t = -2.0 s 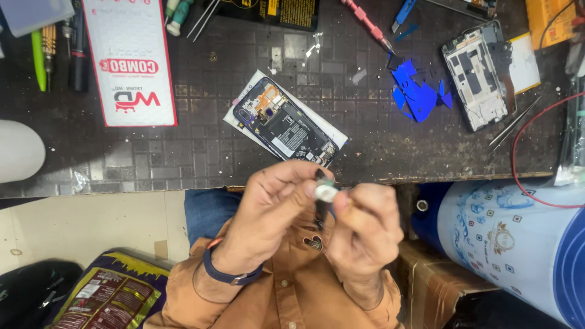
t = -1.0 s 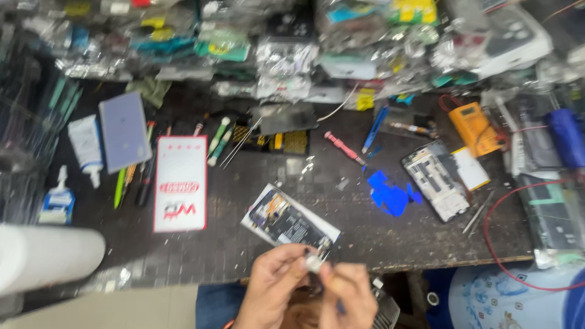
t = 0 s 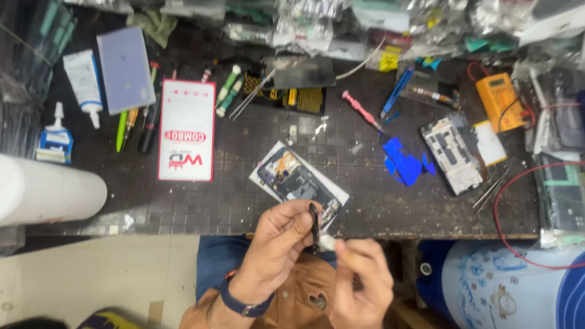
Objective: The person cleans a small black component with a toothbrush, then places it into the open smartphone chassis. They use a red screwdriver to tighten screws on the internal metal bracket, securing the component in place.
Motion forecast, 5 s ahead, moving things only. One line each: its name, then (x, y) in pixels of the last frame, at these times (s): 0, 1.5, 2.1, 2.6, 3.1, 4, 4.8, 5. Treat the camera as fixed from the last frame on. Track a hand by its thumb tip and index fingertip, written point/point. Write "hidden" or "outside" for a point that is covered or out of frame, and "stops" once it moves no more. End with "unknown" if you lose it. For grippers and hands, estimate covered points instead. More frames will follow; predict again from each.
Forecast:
white and orange toothbrush: (335, 246) (380, 214) (350, 236) (369, 213) (368, 217) (351, 223) (344, 141) (337, 202)
small black speaker module: (314, 227) (326, 229) (293, 226) (301, 232) (291, 218) (345, 249) (272, 186) (312, 207)
left hand: (308, 217)/(320, 211) (323, 235)/(324, 217) (280, 203)/(322, 200) (294, 204)/(334, 206) (275, 197)/(299, 210) (330, 250)/(338, 224) (279, 189)/(268, 179) (307, 211)/(303, 201)
right hand: (338, 254)/(339, 246) (378, 214)/(379, 206) (356, 236)/(356, 230) (345, 218)/(340, 210) (376, 220)/(377, 206) (351, 233)/(351, 223) (337, 149)/(338, 140) (319, 199)/(320, 192)

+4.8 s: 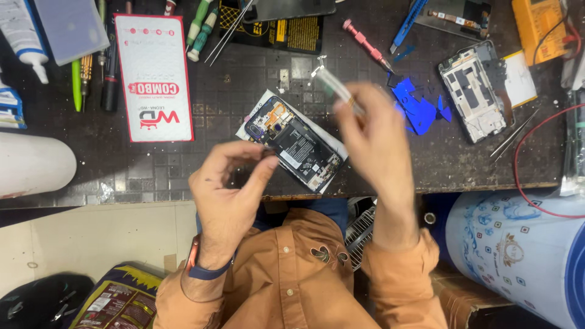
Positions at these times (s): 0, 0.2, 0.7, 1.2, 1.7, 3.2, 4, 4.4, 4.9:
white and orange toothbrush: (349, 99) (340, 173) (385, 146) (345, 190) (327, 181) (369, 184) (363, 167) (461, 166) (373, 161)
small black speaker module: (265, 154) (311, 177) (391, 100) (339, 102) stops
left hand: (272, 160)/(258, 148) (305, 184)/(300, 173) (307, 212)/(319, 155) (308, 201)/(314, 135) (310, 200)/(312, 134) (311, 198)/(312, 137) (311, 199)/(311, 137) (311, 199)/(311, 138) (301, 207)/(312, 140)
right hand: (341, 109)/(342, 98) (319, 170)/(320, 162) (376, 135)/(383, 134) (327, 195)/(323, 185) (321, 186)/(321, 178) (358, 181)/(356, 170) (355, 165)/(356, 160) (472, 158)/(450, 165) (340, 167)/(368, 150)

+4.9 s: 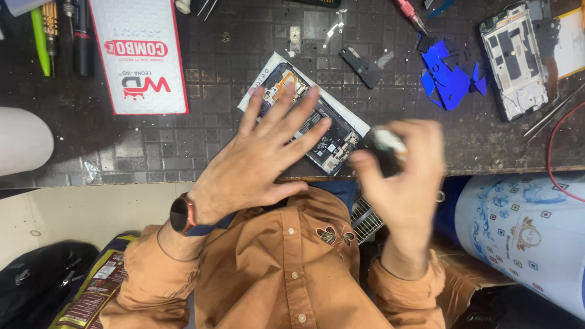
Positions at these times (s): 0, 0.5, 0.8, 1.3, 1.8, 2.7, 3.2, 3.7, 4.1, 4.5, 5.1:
white and orange toothbrush: (395, 146) (338, 134) (339, 132) (343, 146) (477, 216) (429, 237) (353, 220) (341, 249) (374, 241) (344, 257) (342, 264)
open blue smartphone with battery: (304, 119) (297, 118) (300, 120) (300, 132) (302, 155) (330, 158) (320, 157) (293, 158) (279, 165) (286, 166) (278, 162)
left hand: (307, 192)/(324, 118) (258, 165)/(222, 114) (266, 168)/(233, 122) (287, 167)/(264, 109) (285, 154)/(305, 84) (304, 134)/(338, 104) (291, 138)/(332, 98) (273, 167)/(304, 85) (271, 186)/(288, 93) (266, 177)/(293, 99) (279, 190)/(291, 95)
right hand: (355, 151)/(390, 132) (300, 160)/(337, 111) (301, 158)/(338, 115) (302, 177)/(342, 125) (376, 204)/(425, 152) (391, 203)/(445, 189) (359, 206)/(381, 207) (332, 222)/(365, 229) (327, 216)/(361, 216) (323, 216)/(349, 211) (326, 228)/(342, 216)

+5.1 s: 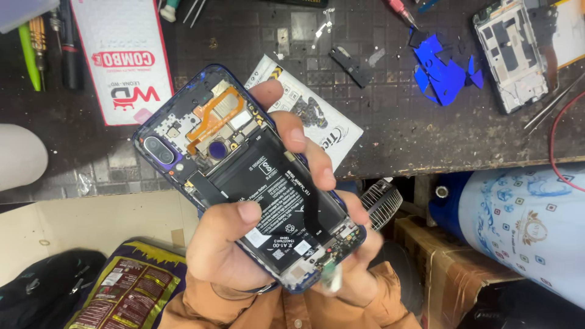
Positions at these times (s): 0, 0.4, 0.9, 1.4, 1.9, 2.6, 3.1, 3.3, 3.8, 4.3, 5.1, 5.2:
white and orange toothbrush: (333, 276) (382, 251) (382, 25) stops
small black speaker module: (349, 66) (349, 66) (349, 66) (354, 66) (359, 69) (409, 102) (401, 118) (392, 124) (364, 140) (319, 168) (314, 166) (313, 164)
open blue smartphone with battery: (253, 178) (249, 187) (224, 189) (223, 187) (222, 184) (268, 114) (275, 110) (278, 116) (277, 116) (274, 117) (269, 117) (268, 117)
left hand: (254, 209)/(269, 104) (233, 205)/(258, 106) (205, 201)/(228, 112) (205, 197)/(226, 112) (204, 194)/(225, 111) (263, 121)/(280, 48) (271, 118)/(287, 49) (274, 126)/(293, 55) (273, 120)/(293, 59) (274, 121)/(287, 57) (269, 122)/(280, 65) (268, 122)/(279, 65)
right hand: (319, 236)/(334, 224) (349, 226)/(361, 215) (382, 24)/outside (362, 72)/(372, 61) (366, 80)/(378, 70) (431, 107)/(395, 99) (415, 124)/(392, 104) (400, 131)/(392, 114) (366, 140)/(381, 116) (321, 168)/(341, 142) (307, 173)/(343, 136) (306, 173)/(351, 130)

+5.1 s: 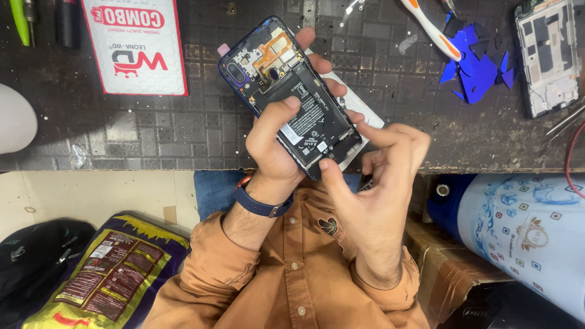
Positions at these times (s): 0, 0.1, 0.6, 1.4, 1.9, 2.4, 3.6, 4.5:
small black speaker module: (335, 155) (335, 154) (397, 132) hidden hidden hidden hidden hidden
open blue smartphone with battery: (290, 98) (288, 98) (333, 107) (406, 103) (399, 76) (398, 86) (401, 86) (387, 94)
left hand: (291, 104)/(306, 40) (290, 104)/(305, 41) (324, 127)/(321, 60) (382, 100)/(382, 78) (389, 65)/(381, 51) (395, 76)/(384, 58) (385, 80)/(390, 51) (374, 98)/(368, 84)
right hand: (323, 162)/(367, 126) (323, 162)/(377, 121) (401, 133)/(382, 114) (425, 111)/(421, 93) (427, 78)/(420, 70) (435, 86)/(426, 72) (449, 80)/(450, 77) (379, 81)/(405, 85)

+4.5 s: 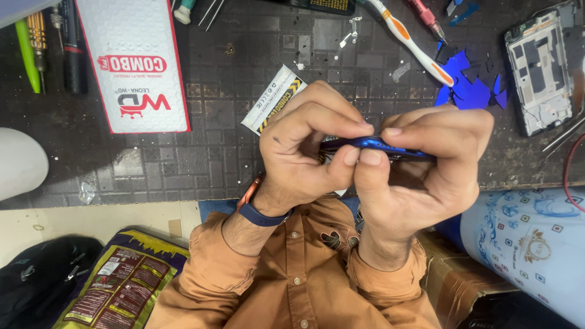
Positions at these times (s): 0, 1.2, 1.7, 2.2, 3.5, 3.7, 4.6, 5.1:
small black speaker module: hidden hidden hidden hidden (374, 155) (379, 167) (360, 170) (363, 162)
open blue smartphone with battery: (375, 147) (362, 154) (369, 151) (379, 143) (357, 208) (365, 229) (354, 245) (354, 239)
left hand: (363, 149)/(358, 135) (369, 156)/(361, 136) (366, 151)/(360, 131) (359, 143)/(351, 120) (337, 160)/(355, 135) (347, 165)/(365, 127) (325, 173)/(356, 166) (322, 178)/(328, 160)
right hand: (366, 138)/(392, 139) (370, 150)/(389, 145) (376, 148)/(398, 140) (398, 158)/(430, 126) (413, 166)/(410, 132) (415, 178)/(407, 134) (388, 168)/(383, 149) (378, 168)/(380, 144)

